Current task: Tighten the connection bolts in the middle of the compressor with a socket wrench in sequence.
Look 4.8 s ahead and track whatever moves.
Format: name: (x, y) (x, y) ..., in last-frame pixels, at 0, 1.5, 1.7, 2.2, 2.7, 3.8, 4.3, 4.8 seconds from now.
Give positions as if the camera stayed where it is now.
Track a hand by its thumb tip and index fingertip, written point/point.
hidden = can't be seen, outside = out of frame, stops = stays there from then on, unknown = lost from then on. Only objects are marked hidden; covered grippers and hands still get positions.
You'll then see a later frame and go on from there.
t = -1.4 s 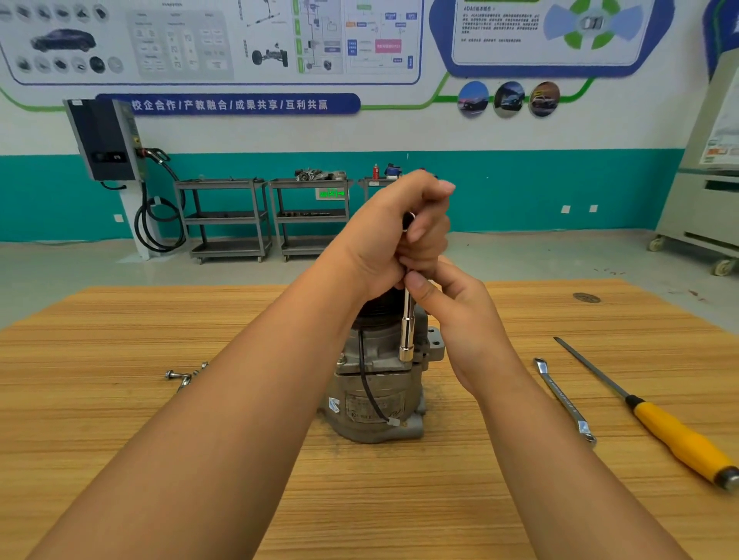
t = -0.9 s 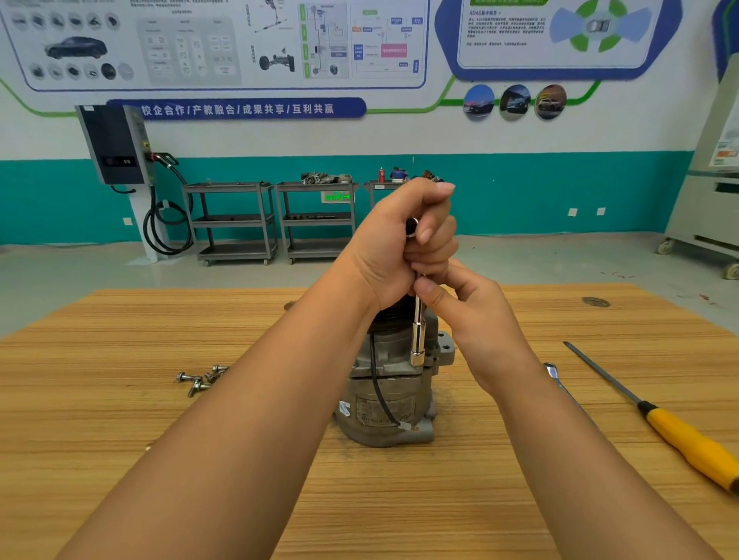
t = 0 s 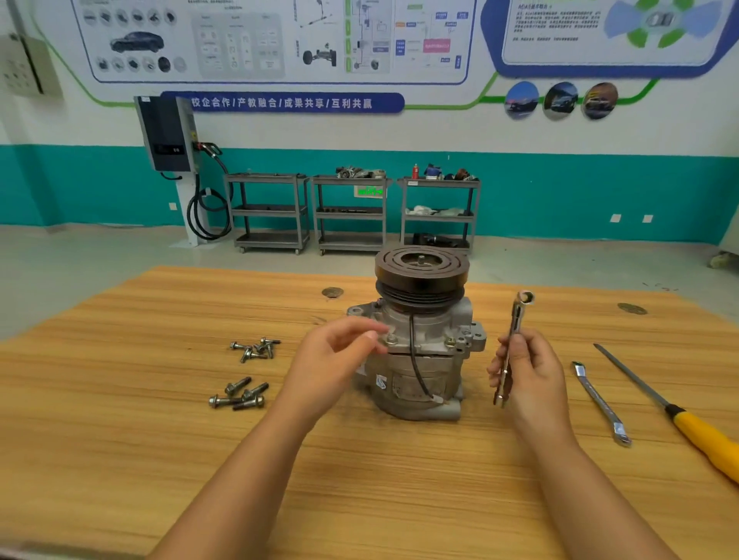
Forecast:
L-shaped chrome socket wrench: (510, 349) (498, 365) (498, 365) (501, 368) (500, 367) (491, 253) (478, 252) (474, 260)
small steel flange bolt: hidden (299, 338) (348, 306) (480, 307) hidden hidden hidden hidden
left hand: (374, 333)/(391, 329) (299, 338)/(296, 336) (352, 306)/(358, 298) (469, 312)/(466, 300) (459, 333)/(464, 325) (499, 211)/(509, 204) (481, 211)/(490, 206) (480, 218)/(488, 217)
right hand: (511, 334)/(496, 339) (499, 344)/(483, 355) (501, 344)/(485, 356) (502, 345)/(486, 357) (501, 344)/(486, 357) (484, 255)/(477, 240) (476, 301)/(475, 277) (470, 309)/(469, 290)

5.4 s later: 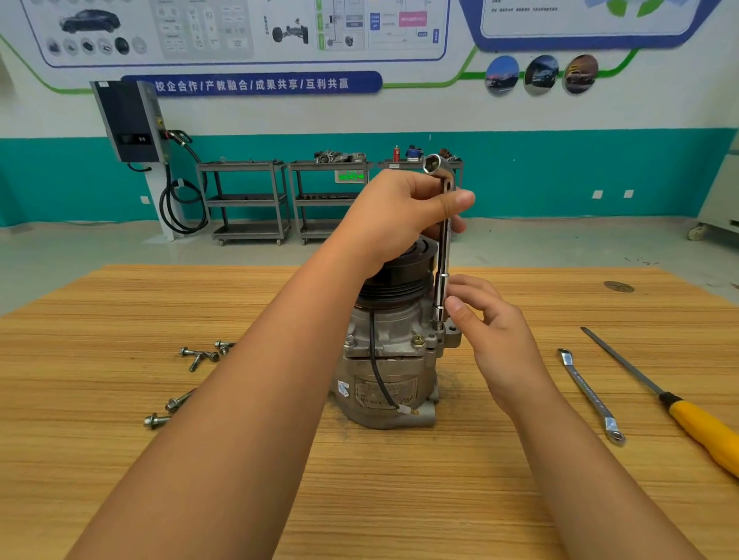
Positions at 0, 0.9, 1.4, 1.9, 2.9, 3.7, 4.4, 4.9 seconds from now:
left hand: (466, 192)/(465, 205) (450, 194)/(458, 211) (471, 195)/(462, 212) (465, 189)/(460, 199) (476, 189)/(467, 208) (461, 185)/(467, 200) (455, 175)/(470, 211) (456, 178)/(454, 198)
right hand: (441, 295)/(433, 285) (442, 298)/(428, 293) (433, 300)/(439, 297) (435, 299)/(432, 297) (435, 299)/(437, 296) (432, 302)/(431, 300) (439, 299)/(432, 296) (437, 297)/(432, 291)

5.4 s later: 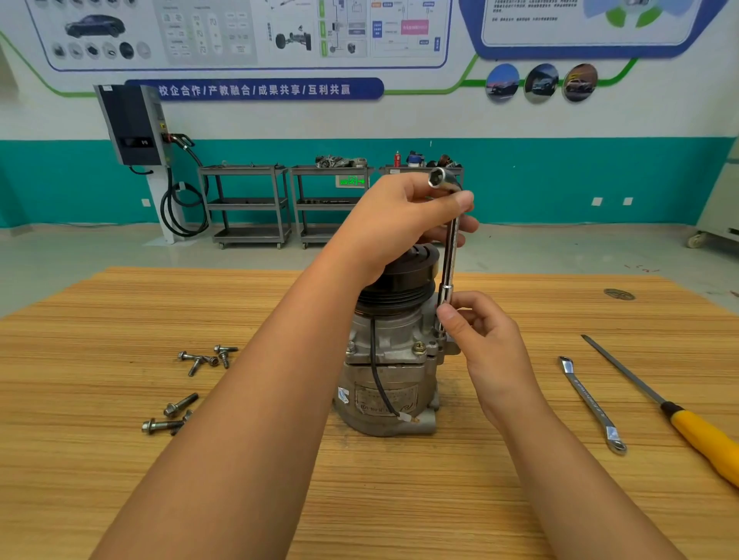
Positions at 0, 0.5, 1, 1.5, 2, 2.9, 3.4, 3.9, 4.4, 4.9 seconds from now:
left hand: (462, 198)/(468, 205) (467, 198)/(464, 206) (461, 190)/(468, 212) (458, 201)/(464, 213) (466, 202)/(467, 207) (457, 203)/(464, 221) (471, 203)/(462, 223) (469, 199)/(467, 218) (467, 198)/(462, 214) (467, 199)/(463, 222)

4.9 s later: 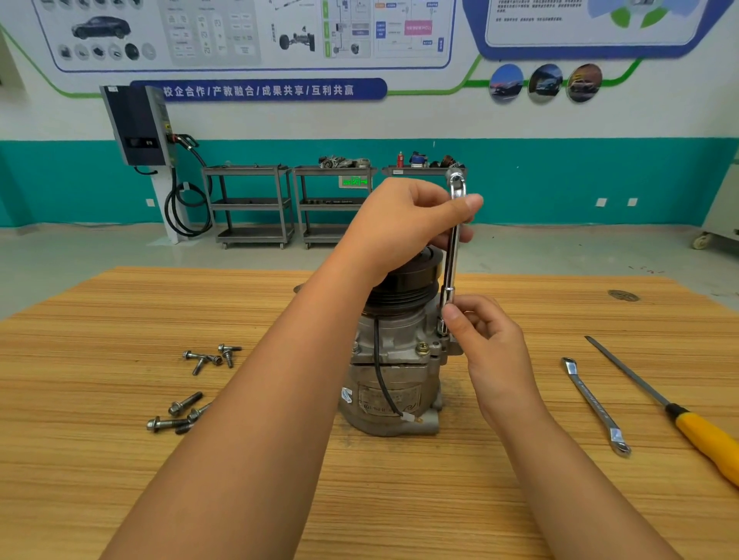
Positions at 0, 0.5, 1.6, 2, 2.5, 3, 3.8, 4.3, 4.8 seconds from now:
left hand: (471, 199)/(467, 222) (465, 201)/(470, 213) (463, 204)/(468, 210) (479, 204)/(463, 217) (471, 198)/(469, 223) (481, 203)/(462, 221) (471, 201)/(471, 207) (470, 212)/(471, 214) (477, 205)/(472, 224)

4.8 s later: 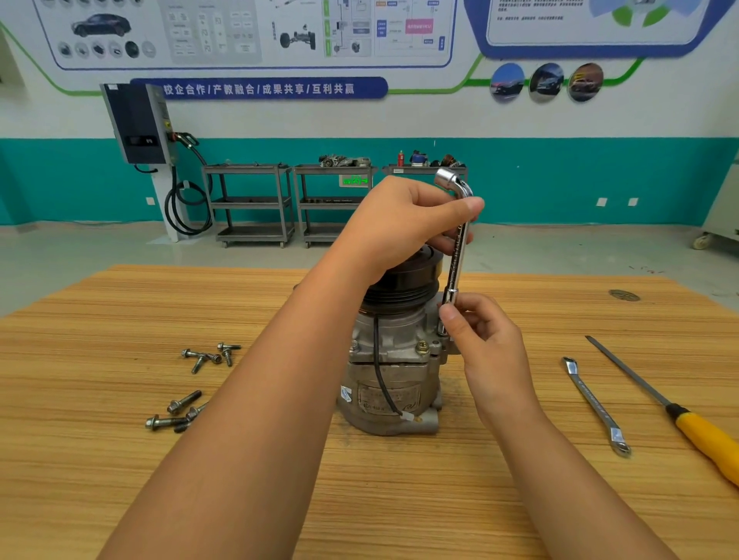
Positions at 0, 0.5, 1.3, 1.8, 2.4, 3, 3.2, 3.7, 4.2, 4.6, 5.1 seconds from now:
left hand: (478, 203)/(473, 223) (463, 203)/(471, 220) (465, 211)/(472, 216) (479, 203)/(463, 223) (464, 201)/(469, 225) (468, 205)/(472, 226) (468, 203)/(471, 221) (473, 205)/(469, 230) (481, 202)/(471, 229) (459, 199)/(473, 221) (477, 210)/(477, 225)

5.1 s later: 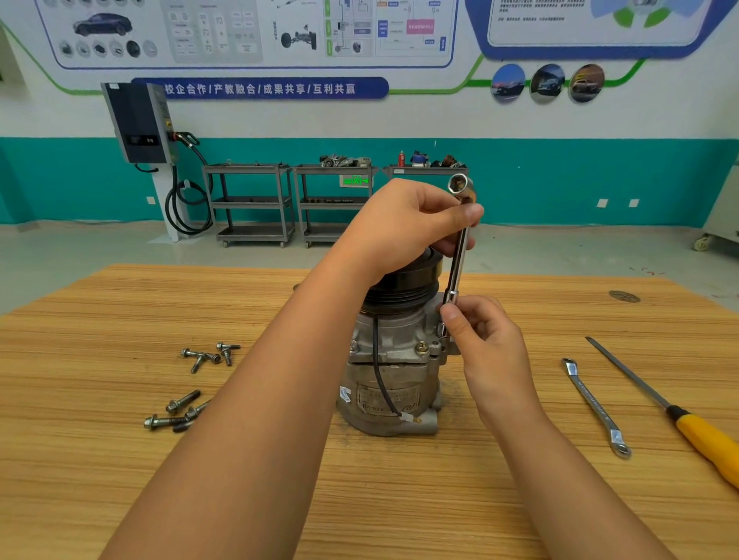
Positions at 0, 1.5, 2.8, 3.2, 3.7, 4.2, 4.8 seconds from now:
L-shaped chrome socket wrench: (457, 262) (451, 263) (484, 283) (502, 323) (479, 340) (492, 345) (498, 356)
left hand: (477, 210)/(477, 225) (448, 160)/(470, 198) (453, 182)/(463, 203) (345, 300)/(304, 295) (426, 378)/(314, 326) (420, 375)/(315, 313) (371, 357)/(312, 311)
right hand: (440, 304)/(438, 305) (435, 309)/(431, 297) (470, 299)/(470, 287) (492, 304)/(469, 314) (475, 307)/(451, 319) (491, 312)/(468, 327) (497, 313)/(475, 330)

